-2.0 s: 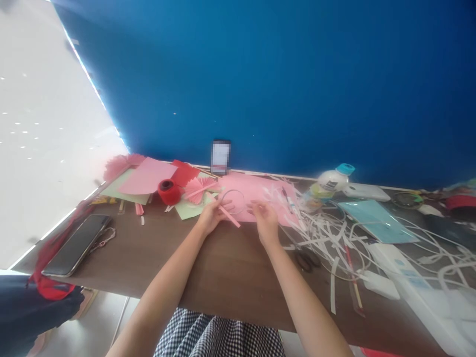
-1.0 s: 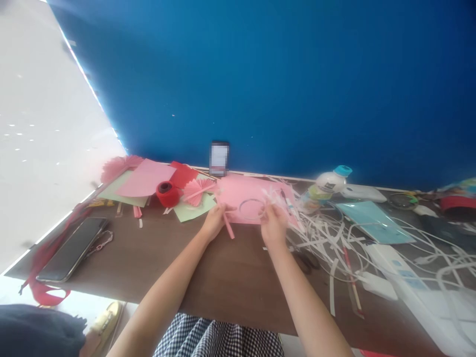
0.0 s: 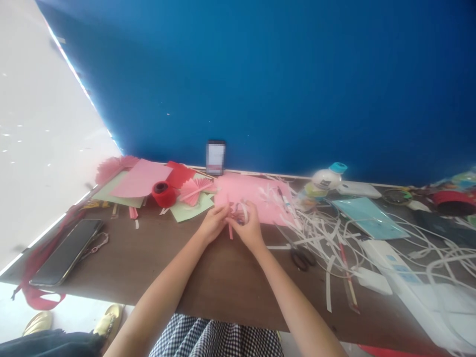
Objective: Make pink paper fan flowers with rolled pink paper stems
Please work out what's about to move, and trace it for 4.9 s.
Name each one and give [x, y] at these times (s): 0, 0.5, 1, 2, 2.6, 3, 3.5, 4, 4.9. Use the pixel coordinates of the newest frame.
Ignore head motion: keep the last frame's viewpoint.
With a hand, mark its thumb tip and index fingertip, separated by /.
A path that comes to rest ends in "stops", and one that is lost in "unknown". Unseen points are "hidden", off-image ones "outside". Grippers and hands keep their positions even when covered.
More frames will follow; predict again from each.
thin white tape roll: [241, 213] [244, 211] [242, 213] [257, 213] [243, 218] [243, 217] [242, 217] [239, 214] [251, 210]
long rolled pink paper stem: [230, 227] [236, 226] [232, 217] [231, 198] [241, 209] [240, 210] [241, 210] [236, 204] [233, 199]
left hand: [229, 207]/[233, 204] [228, 206]/[230, 209] [225, 205]/[222, 208] [215, 199]/[216, 198] [228, 209]/[231, 202] [231, 213]/[235, 205] [232, 214]/[236, 206] [222, 205]/[226, 204] [214, 199]/[217, 197]
right hand: [229, 218]/[242, 200] [235, 213]/[243, 201] [233, 216]/[238, 202] [257, 206]/[254, 202] [235, 214]/[233, 213] [237, 213]/[235, 213] [238, 213]/[236, 214] [239, 215]/[233, 206] [252, 213]/[239, 208]

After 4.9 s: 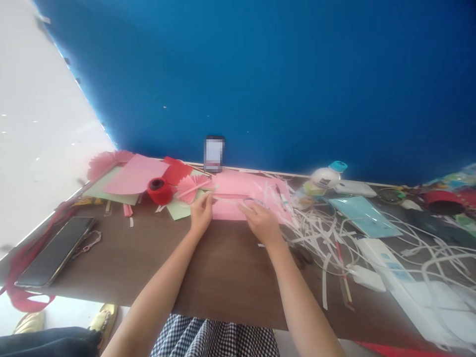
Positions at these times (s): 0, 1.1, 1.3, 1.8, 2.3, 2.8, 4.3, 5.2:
long rolled pink paper stem: [231, 196] [235, 194] [236, 194] [232, 198] [232, 201] [226, 201] [216, 200] [208, 200]
left hand: [212, 196]/[215, 195] [211, 195]/[214, 193] [212, 195]/[214, 194] [213, 195]/[217, 191] [217, 195]/[222, 195] [207, 190]/[213, 189] [221, 197]/[223, 195] [232, 210]/[228, 203]
right hand: [250, 211]/[237, 206] [252, 207]/[239, 197] [253, 208]/[238, 199] [246, 209]/[232, 199] [250, 211]/[235, 200] [257, 214]/[240, 205] [250, 211]/[236, 203] [238, 210]/[236, 211]

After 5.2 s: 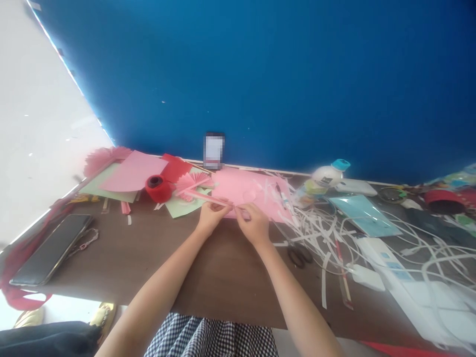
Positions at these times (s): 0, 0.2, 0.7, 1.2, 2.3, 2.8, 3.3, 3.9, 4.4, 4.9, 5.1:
thin white tape roll: [244, 213] [244, 213] [244, 215] [247, 220] [252, 214] [260, 202] stops
long rolled pink paper stem: [207, 198] [207, 199] [206, 199] [210, 199] [211, 197] [213, 196] [211, 202] [222, 200] [238, 197] [241, 200] [242, 200]
left hand: [232, 208]/[228, 201] [232, 207]/[227, 201] [228, 204]/[224, 202] [232, 208]/[229, 202] [233, 209]/[228, 201] [233, 210]/[225, 198] [231, 210]/[229, 204] [220, 197]/[225, 195] [214, 194]/[219, 196] [219, 197]/[222, 200] [220, 197]/[222, 199]
right hand: [238, 209]/[236, 209] [236, 209]/[235, 207] [237, 214]/[232, 213] [257, 203]/[253, 191] [257, 200]/[258, 196] [257, 202]/[258, 197] [233, 208]/[233, 215] [248, 202]/[245, 210] [262, 198]/[257, 206] [264, 197]/[261, 205] [282, 199]/[266, 198]

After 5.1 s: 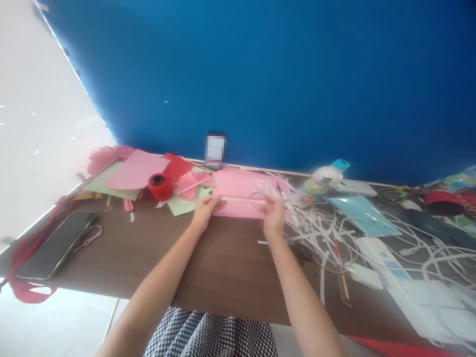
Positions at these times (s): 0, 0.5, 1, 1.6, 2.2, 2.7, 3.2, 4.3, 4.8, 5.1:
long rolled pink paper stem: [242, 199] [235, 206] [236, 206] hidden hidden [234, 200] [228, 191] [228, 204] stops
white tape backing strip: hidden hidden hidden hidden hidden [248, 199] [294, 206] hidden hidden hidden
left hand: [221, 196]/[223, 198] [235, 208]/[238, 204] [234, 209]/[238, 204] [233, 215]/[235, 202] [232, 211]/[237, 205] [223, 202]/[226, 201] [209, 195]/[212, 193] [227, 203]/[231, 202] [225, 201]/[229, 201] [224, 199]/[226, 199]
right hand: [282, 198]/[267, 197] [241, 208]/[235, 206] [239, 211]/[232, 207] [236, 211]/[231, 207] [236, 209]/[232, 208] [257, 200]/[256, 199] [300, 204]/[312, 197] [237, 210]/[228, 203] [234, 211]/[227, 205] [234, 212]/[226, 204]

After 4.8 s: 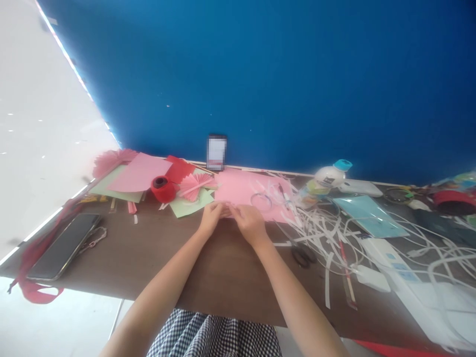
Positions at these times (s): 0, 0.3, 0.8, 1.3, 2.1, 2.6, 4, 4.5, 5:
long rolled pink paper stem: [230, 205] [230, 204] [235, 211] [246, 228] [244, 226] [238, 220] [228, 207] [231, 203] [233, 199]
left hand: [227, 203]/[231, 202] [226, 201]/[228, 201] [226, 199]/[228, 202] [231, 205]/[233, 209] [233, 206]/[235, 211] [229, 202]/[230, 206] [214, 193]/[217, 191] [204, 188]/[206, 185] [194, 197]/[199, 194]
right hand: [236, 212]/[229, 206] [236, 214]/[228, 205] [237, 211]/[232, 207] [236, 216]/[234, 219] [233, 216]/[232, 220] [236, 216]/[233, 221] [236, 213]/[237, 219] [241, 210]/[240, 215] [243, 208]/[241, 211]

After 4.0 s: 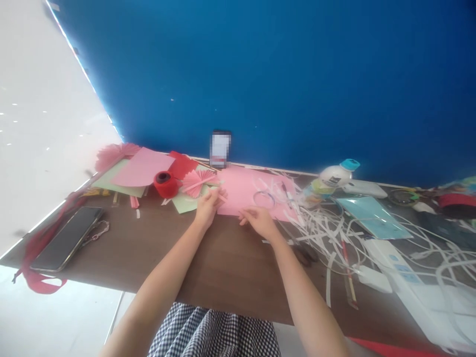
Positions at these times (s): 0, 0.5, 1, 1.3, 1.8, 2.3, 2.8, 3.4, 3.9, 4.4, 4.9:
thin white tape roll: [263, 200] [263, 200] [263, 200] [263, 200] [263, 200] [243, 200] [237, 200] [219, 191] [227, 193] [239, 201] [236, 202]
long rolled pink paper stem: [231, 204] [235, 200] [236, 197] [238, 196] hidden hidden hidden hidden hidden hidden hidden
rolled pink paper stem: [200, 182] [200, 182] [206, 184] [202, 183] [230, 200] [225, 197] [223, 204] [218, 207] [219, 207] [223, 206] [224, 208]
left hand: [218, 189]/[221, 188] [208, 185]/[210, 181] [197, 193]/[202, 190] [201, 189]/[203, 184] [223, 206]/[226, 203] [230, 203]/[230, 191] [228, 198]/[229, 195] [217, 190]/[218, 191] [221, 193]/[224, 196] [233, 202]/[233, 193] [229, 199]/[229, 201]
right hand: [240, 210]/[240, 216] [245, 207]/[244, 213] [247, 206]/[244, 209] [250, 205]/[246, 214] [260, 206]/[259, 206] [257, 201]/[252, 200] [249, 204]/[249, 200] [250, 205]/[245, 203] [269, 203]/[273, 190] [248, 206]/[245, 202] [246, 208]/[246, 203]

